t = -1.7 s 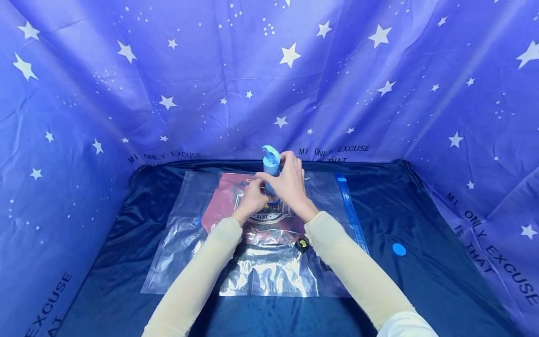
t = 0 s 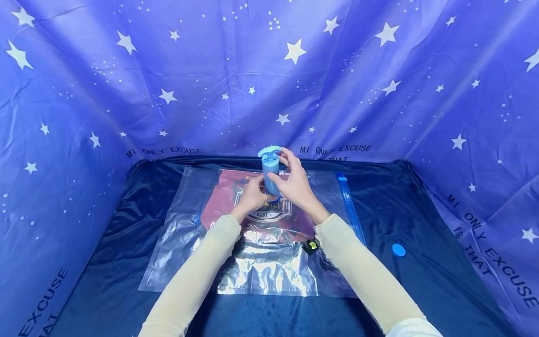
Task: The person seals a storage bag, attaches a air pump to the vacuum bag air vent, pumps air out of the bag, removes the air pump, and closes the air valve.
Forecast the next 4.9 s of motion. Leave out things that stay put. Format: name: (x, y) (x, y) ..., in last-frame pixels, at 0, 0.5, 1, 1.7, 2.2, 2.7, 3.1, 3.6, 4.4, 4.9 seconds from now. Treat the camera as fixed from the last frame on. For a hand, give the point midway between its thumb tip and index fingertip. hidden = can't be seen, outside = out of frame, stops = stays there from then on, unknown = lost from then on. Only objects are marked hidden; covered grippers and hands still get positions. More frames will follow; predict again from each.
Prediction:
light blue hand air pump: (270, 175) (274, 173) (279, 171) (299, 170) (313, 172) (328, 176) (341, 179) (358, 183) (386, 191) (403, 193)
left hand: (281, 189) (282, 187) (270, 181) (192, 192) (173, 203) (175, 210) (174, 217) stops
right hand: (280, 160) (278, 160) (283, 157) (304, 158) (319, 160) (334, 163) (348, 167) (368, 170) (399, 177) (417, 179)

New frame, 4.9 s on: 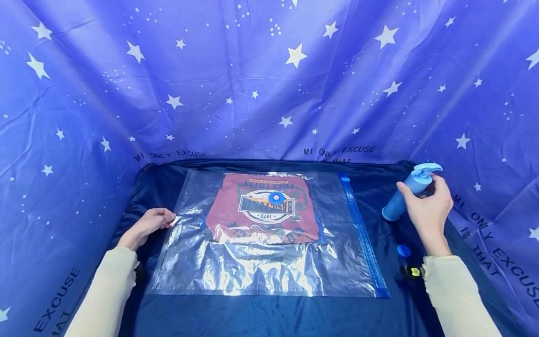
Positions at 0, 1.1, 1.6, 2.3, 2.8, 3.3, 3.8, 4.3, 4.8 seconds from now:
round blue valve cap: (403, 251) (403, 251) (403, 251) (396, 250) (396, 247) (370, 225) (331, 211) (306, 199) (286, 195)
right hand: (420, 179) (426, 198) (405, 246) (403, 252) (403, 247) (376, 225) (336, 210) (311, 199) (291, 194)

